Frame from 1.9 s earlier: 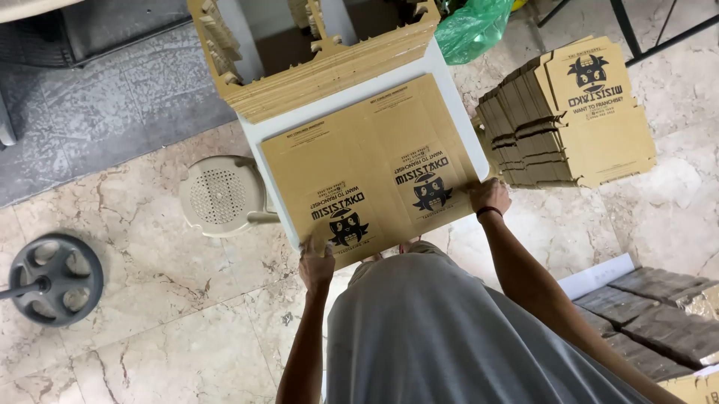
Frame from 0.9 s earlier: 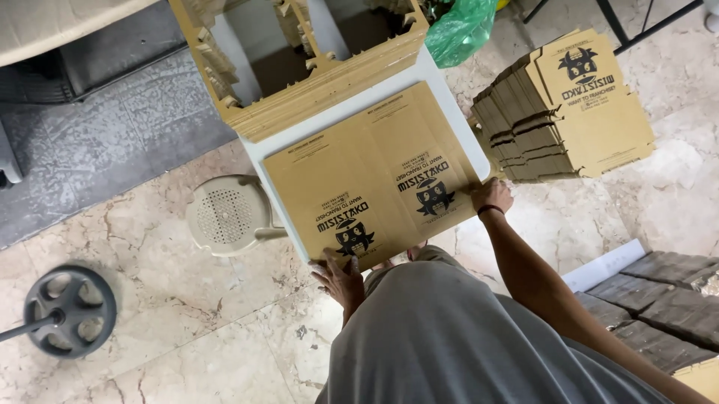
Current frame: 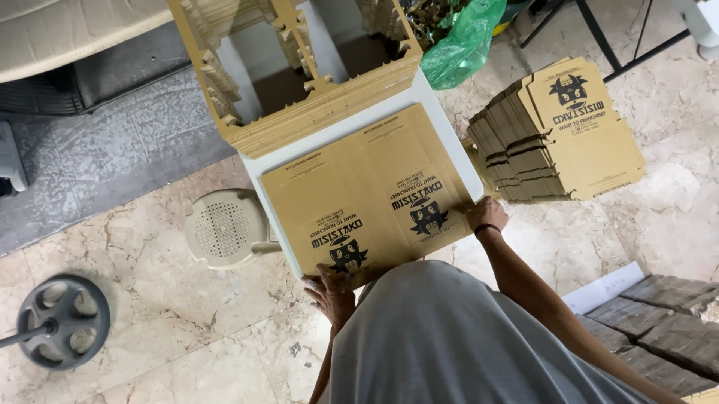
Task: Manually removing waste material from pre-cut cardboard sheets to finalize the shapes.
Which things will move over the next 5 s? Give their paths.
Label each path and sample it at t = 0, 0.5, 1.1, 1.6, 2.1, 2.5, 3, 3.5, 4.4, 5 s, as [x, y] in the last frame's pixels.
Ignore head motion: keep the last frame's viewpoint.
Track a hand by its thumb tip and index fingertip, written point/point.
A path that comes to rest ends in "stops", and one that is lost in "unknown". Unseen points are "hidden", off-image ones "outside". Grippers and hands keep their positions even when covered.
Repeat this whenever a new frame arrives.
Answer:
bunch of printed die-cut cardboard sheets: [366, 195] [365, 196] [365, 193] [364, 195] [365, 196] [366, 196] [366, 195] [366, 196] [369, 217] [378, 202]
left hand: [349, 274]/[318, 266] [350, 275]/[316, 265] [349, 278]/[315, 265] [351, 278]/[314, 264] [353, 281]/[316, 264] [352, 282]/[315, 264] [353, 282]/[316, 264] [353, 284]/[316, 264] [310, 292]/[300, 278] [454, 241]/[453, 195]
right hand: [468, 210]/[476, 211] [463, 205]/[476, 208] [469, 209]/[474, 208] [466, 204]/[472, 207] [465, 207]/[473, 207] [464, 207]/[469, 204] [462, 206]/[471, 205] [465, 203]/[471, 200] [465, 241]/[468, 240] [464, 237]/[460, 245]

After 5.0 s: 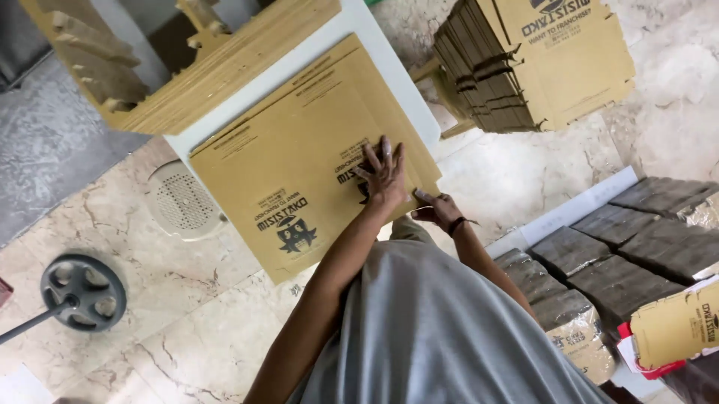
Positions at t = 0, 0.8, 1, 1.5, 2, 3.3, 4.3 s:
bunch of printed die-cut cardboard sheets: [318, 165] [321, 161] [324, 151] [326, 150] [318, 149] [321, 149] [316, 150]
left hand: [405, 198]/[400, 146] [394, 164]/[404, 140] [401, 178]/[397, 139] [380, 154]/[380, 107] [388, 112]/[345, 82] [371, 129]/[372, 109] [369, 76]/[366, 64]
right hand: [416, 191]/[417, 196] [411, 193]/[411, 205] [429, 172]/[429, 180] [393, 129]/[396, 151] [395, 121]/[400, 141] [366, 90]/[387, 97] [360, 50]/[359, 73]

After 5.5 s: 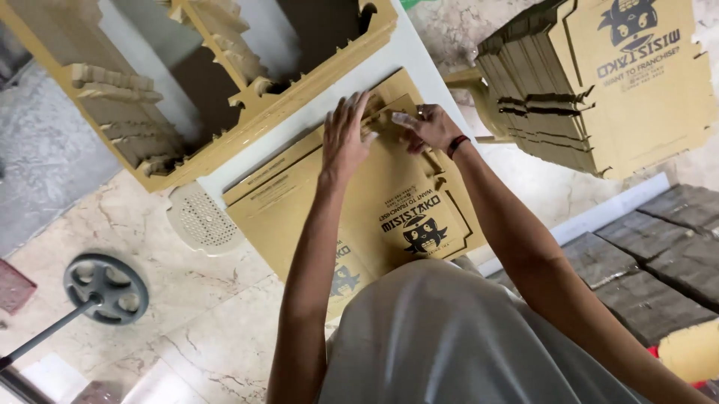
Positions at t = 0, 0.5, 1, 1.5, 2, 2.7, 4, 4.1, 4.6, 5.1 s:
bunch of printed die-cut cardboard sheets: [357, 200] [351, 228] [354, 229] [345, 244] [356, 214] [355, 229] [347, 241] [346, 244] [338, 238] [345, 225]
left hand: [373, 133]/[366, 89] [397, 208]/[385, 163] [386, 210]/[385, 159] [362, 295]/[362, 258] [351, 303]/[360, 270] [369, 293]/[376, 253] [335, 310]/[324, 270] [305, 297]/[283, 274] [296, 306]/[307, 303] [281, 297]/[301, 293]
right hand: [393, 120]/[408, 130] [366, 157]/[369, 146] [396, 109]/[406, 97] [431, 270]/[433, 268] [364, 285]/[369, 285] [372, 296]/[374, 308] [319, 336]/[323, 331] [317, 336]/[319, 334] [330, 340]/[340, 342] [308, 295]/[328, 300]

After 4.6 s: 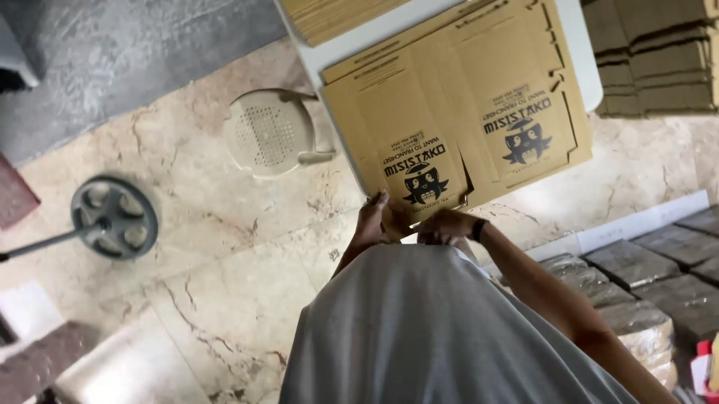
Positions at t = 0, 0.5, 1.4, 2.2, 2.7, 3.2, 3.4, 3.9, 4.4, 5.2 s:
bunch of printed die-cut cardboard sheets: [452, 114] [462, 103] [450, 107] [449, 109] [442, 105] [441, 105] [444, 104] [445, 109] [468, 110] [446, 111]
left hand: [387, 188]/[388, 198] [377, 170]/[394, 174] [370, 156]/[380, 165] [370, 147]/[379, 164] [350, 148]/[367, 156] [360, 131]/[377, 141] [344, 130]/[367, 138] [382, 193]/[389, 193] [389, 199]/[404, 199] [372, 172]/[352, 163]
right hand: [419, 227]/[424, 236] [399, 180]/[418, 191] [360, 150]/[386, 164] [360, 153]/[387, 156] [348, 153]/[377, 163] [328, 138]/[357, 136] [343, 133]/[354, 132] [461, 134]/[463, 135] [483, 137]/[516, 154] [464, 156]/[457, 156]

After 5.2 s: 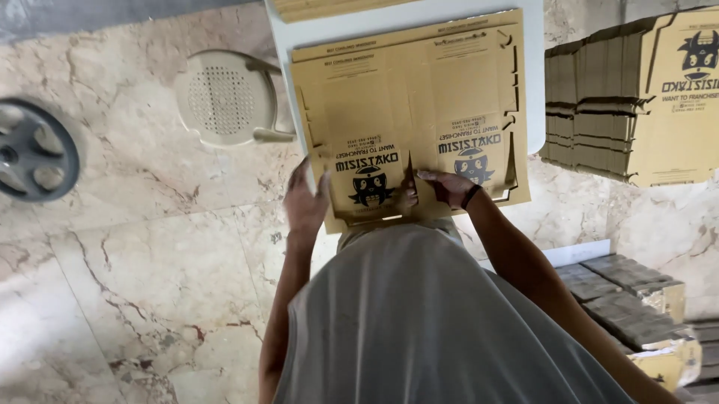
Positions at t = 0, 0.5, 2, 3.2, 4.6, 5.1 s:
bunch of printed die-cut cardboard sheets: [412, 126] [416, 130] [419, 124] [428, 118] [433, 109] [414, 126]
left hand: [328, 171]/[310, 157] [407, 142]/[367, 94] [412, 145]/[402, 161] [450, 116]/[448, 135] [456, 91]/[465, 126] [436, 175]/[425, 174]
right hand: [419, 173]/[414, 171] [422, 158]/[407, 171] [407, 168]/[410, 181] [445, 112]/[448, 141] [416, 112]/[416, 108] [501, 155]/[502, 178]

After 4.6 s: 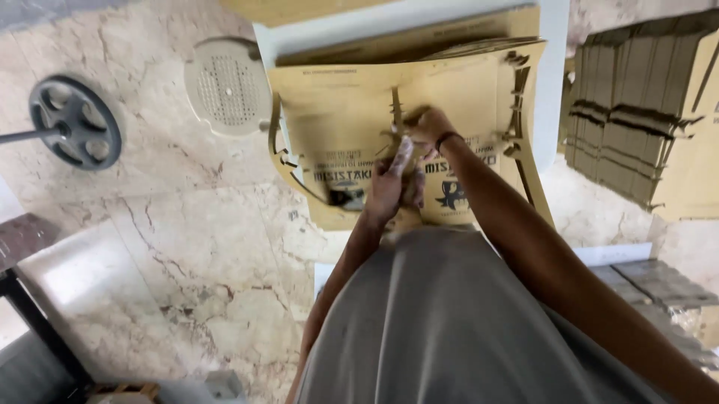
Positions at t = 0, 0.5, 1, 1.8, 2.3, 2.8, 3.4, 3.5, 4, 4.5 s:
bunch of printed die-cut cardboard sheets: [407, 135] [400, 139] [400, 147] [354, 225] [381, 203] [397, 167] [404, 136] [404, 121] [404, 136] [417, 136]
left hand: [410, 138]/[420, 174] [418, 195]/[412, 188] [334, 92]/[326, 63] [283, 297]/[287, 270] [420, 266]/[419, 249] [375, 243]/[371, 235] [320, 214]/[295, 198] [350, 201]/[317, 179] [515, 192]/[496, 141] [491, 197]/[498, 147]
right hand: [401, 125]/[404, 119] [484, 184]/[484, 207] [391, 221]/[384, 219] [407, 249]/[411, 244] [431, 165]/[453, 118] [498, 224]/[501, 216] [503, 212]/[506, 205] [504, 214]/[507, 206] [511, 208]/[511, 212] [510, 203]/[516, 199]

